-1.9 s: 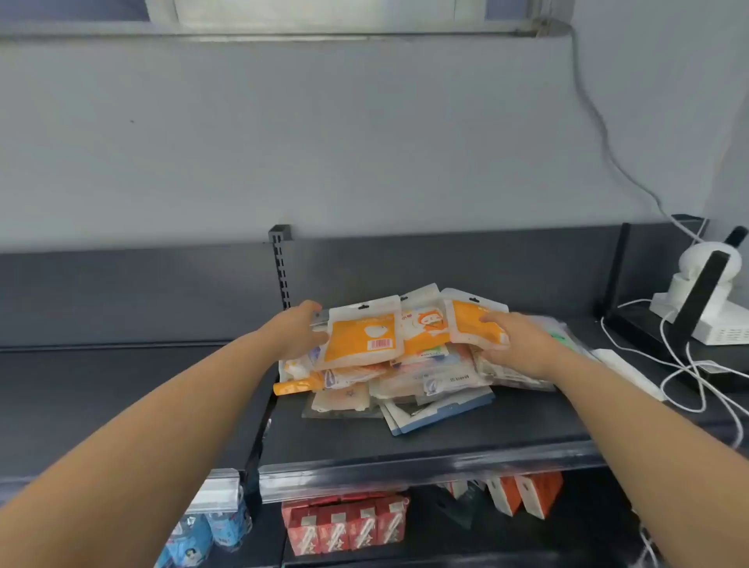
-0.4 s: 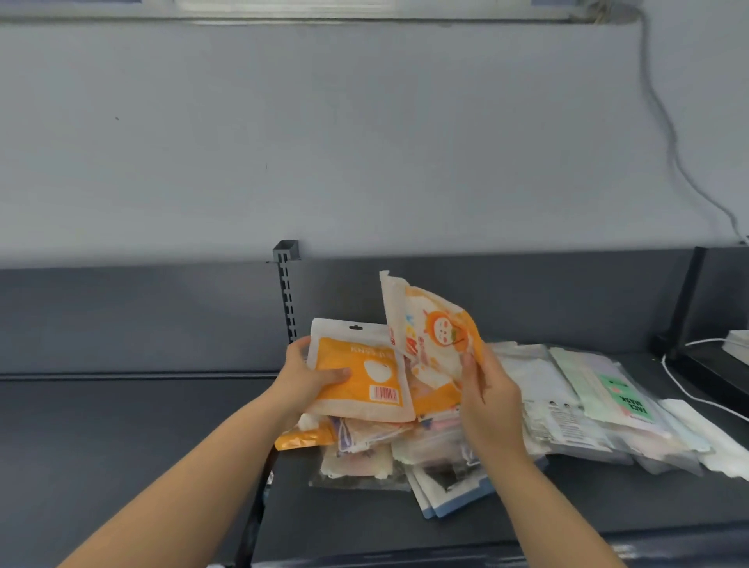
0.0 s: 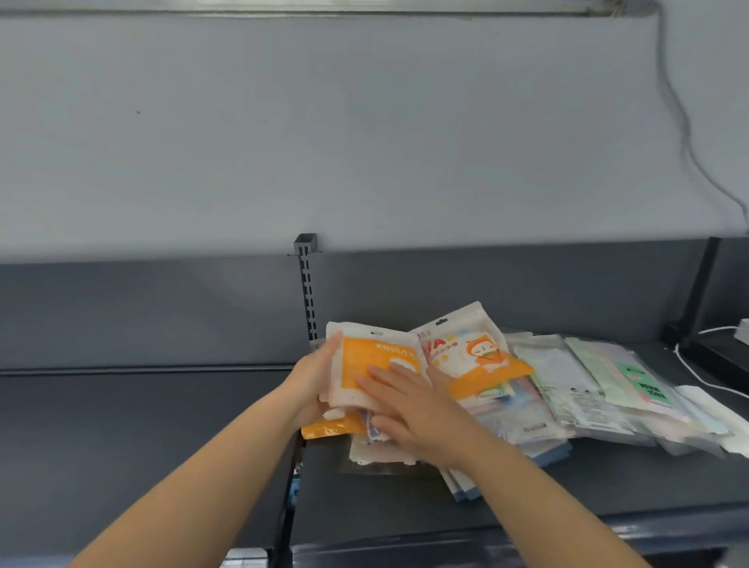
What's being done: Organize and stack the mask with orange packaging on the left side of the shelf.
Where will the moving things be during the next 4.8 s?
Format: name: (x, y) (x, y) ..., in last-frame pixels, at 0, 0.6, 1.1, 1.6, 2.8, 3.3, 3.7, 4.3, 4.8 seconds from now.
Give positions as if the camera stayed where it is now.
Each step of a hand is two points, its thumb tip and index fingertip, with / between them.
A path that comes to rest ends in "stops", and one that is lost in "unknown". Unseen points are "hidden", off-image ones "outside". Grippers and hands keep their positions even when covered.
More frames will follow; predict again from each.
stack of orange cartoon mask packs: (377, 367) (314, 374) (310, 370) (249, 386) (238, 404) (199, 415) (183, 441) (77, 428) outside
left hand: (347, 340)/(357, 355) (284, 370)/(289, 361) (304, 362)/(310, 364) (239, 382)/(245, 379) (177, 366)/(230, 389) (169, 413)/(194, 411) (150, 436)/(167, 441) (7, 432)/(54, 430) outside
right hand: (369, 410)/(358, 374) (475, 329)/(505, 310) (330, 368)/(345, 349) (397, 408)/(389, 372) (221, 453)/(223, 398) (191, 481)/(166, 432) (243, 410)/(266, 405) (83, 412)/(158, 407) outside/(83, 397)

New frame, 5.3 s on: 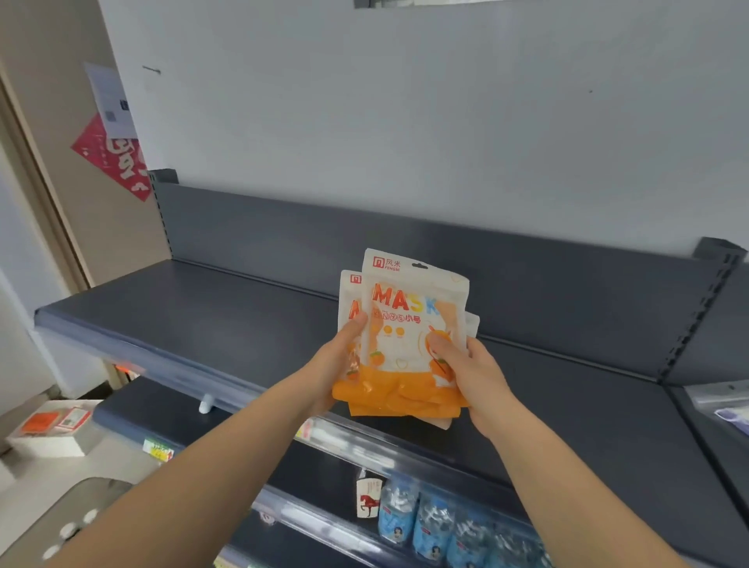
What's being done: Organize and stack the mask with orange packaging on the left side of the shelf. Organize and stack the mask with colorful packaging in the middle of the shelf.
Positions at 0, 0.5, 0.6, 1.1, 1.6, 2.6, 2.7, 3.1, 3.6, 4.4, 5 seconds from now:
stack of orange cartoon mask packs: (407, 340) (283, 303) (273, 304) (238, 307) (245, 291) (237, 312) (243, 305) (249, 287) (239, 285) stops
left hand: (367, 312)/(391, 323) (228, 266)/(248, 280) (217, 265)/(237, 282) (187, 270)/(200, 287) (198, 254)/(207, 267) (203, 255)/(207, 257) (203, 238)/(208, 249) (188, 288)/(213, 251) (182, 286)/(215, 246) (243, 254)/(257, 232) (405, 316)/(406, 288)
right hand: (430, 337)/(434, 335) (269, 284)/(278, 280) (255, 284)/(269, 281) (225, 293)/(251, 289) (218, 268)/(247, 272) (209, 281)/(212, 291) (228, 277)/(229, 286) (250, 259)/(249, 266) (254, 260)/(271, 268) (300, 281)/(324, 271) (500, 346)/(526, 317)

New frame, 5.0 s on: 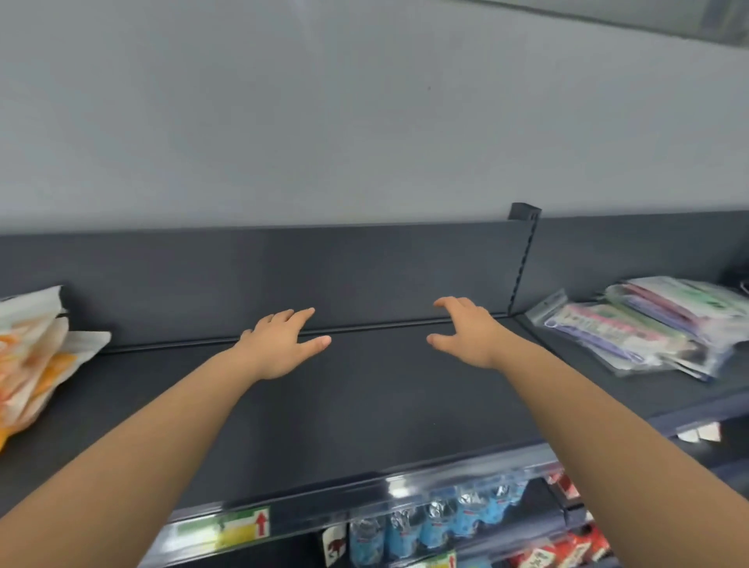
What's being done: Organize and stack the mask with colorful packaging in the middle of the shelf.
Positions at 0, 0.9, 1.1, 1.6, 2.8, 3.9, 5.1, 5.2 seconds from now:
stack of clear colorful mask packs: (650, 322) (650, 322) (650, 322) (650, 322) (606, 327) (561, 338) (575, 342) (575, 340)
left hand: (327, 337)/(310, 306) (415, 303)/(397, 293) (450, 302)/(428, 294) (568, 324)/(535, 313) (619, 328)/(559, 316) (630, 321)/(602, 316) (666, 319)/(599, 320) (667, 322)/(608, 321)
right hand: (429, 335)/(436, 301) (545, 342)/(554, 315) (593, 335)/(596, 308) (686, 328)/(672, 299) (711, 317)/(701, 298) (693, 309)/(681, 290) (706, 314)/(683, 301) (732, 308)/(729, 290)

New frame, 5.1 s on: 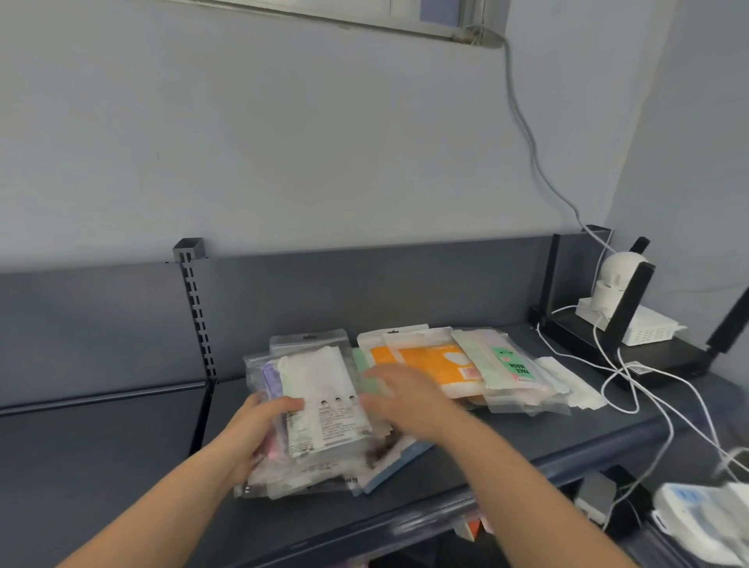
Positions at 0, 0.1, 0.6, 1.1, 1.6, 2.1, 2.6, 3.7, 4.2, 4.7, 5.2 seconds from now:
stack of clear colorful mask packs: (314, 412) (311, 410) (309, 409) (246, 410) (220, 436) (226, 441) (172, 456) outside outside outside outside
left hand: (308, 403)/(285, 393) (307, 407)/(288, 396) (297, 372)/(288, 385) (231, 406)/(245, 404) (204, 433)/(212, 428) (171, 420)/(220, 428) (137, 435)/(178, 434) outside outside outside outside
right hand: (361, 393)/(365, 369) (437, 375)/(455, 346) (326, 421)/(332, 406) (391, 420)/(377, 393) (388, 416)/(392, 395) (250, 482)/(233, 443) (184, 442)/(207, 406) outside outside outside outside

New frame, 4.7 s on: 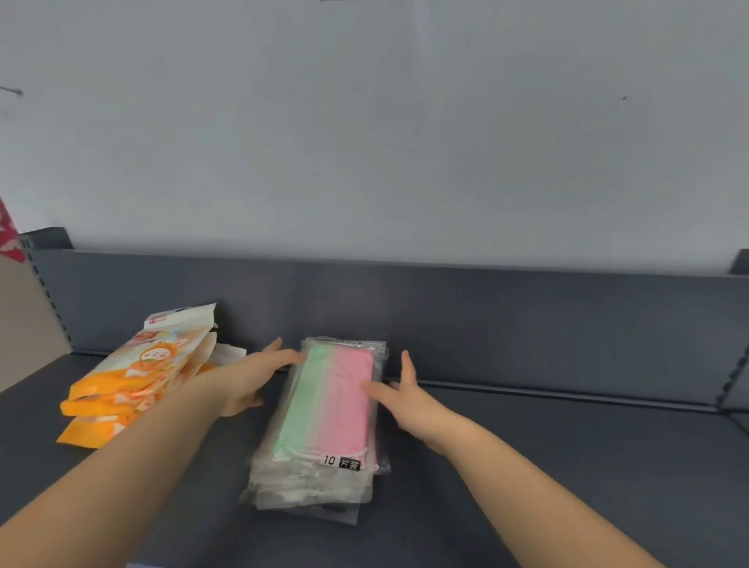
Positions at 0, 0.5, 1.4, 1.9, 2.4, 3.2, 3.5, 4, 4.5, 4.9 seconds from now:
pair of orange KN95 mask packs: outside outside outside outside outside outside outside (743, 440) (664, 440) (588, 449)
left hand: (311, 356)/(289, 335) (434, 344)/(401, 288) outside outside outside outside outside outside outside (680, 461)/(633, 437)
right hand: (361, 381)/(407, 349) (605, 396)/(602, 353) outside outside outside outside outside outside outside outside

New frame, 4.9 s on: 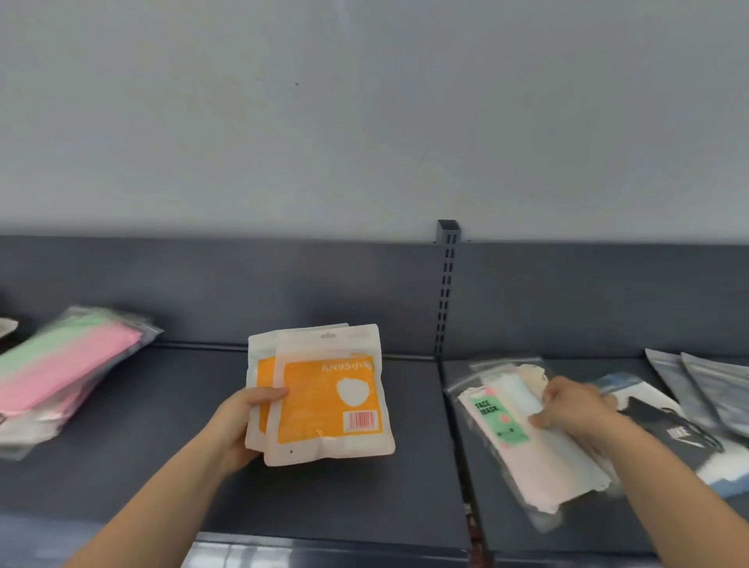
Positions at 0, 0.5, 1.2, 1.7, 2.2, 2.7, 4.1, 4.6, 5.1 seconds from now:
stack of clear colorful mask packs: (64, 369) (64, 369) (64, 369) (64, 369) (64, 369) (64, 369) (53, 385) (50, 382) (47, 383)
pair of orange KN95 mask packs: (322, 396) (268, 405) (8, 368) outside outside outside outside outside outside
pastel pink and blue face mask pack: (532, 443) (496, 376) (296, 350) (141, 356) (152, 346) (69, 351) (29, 383) (27, 386) (41, 387)
cream face mask pack with green label: (527, 392) (469, 393) (281, 367) (134, 369) (144, 364) (61, 385) hidden hidden hidden
left hand: (291, 392)/(292, 377) (239, 401)/(242, 386) outside/(3, 345) outside outside outside outside outside outside
right hand: (529, 424)/(551, 411) (511, 352)/(527, 339) (322, 333)/(332, 323) (175, 341)/(189, 333) (184, 334)/(196, 331) (93, 333)/(116, 335) (40, 362)/(103, 344) (40, 365)/(97, 350) (60, 366)/(101, 363)

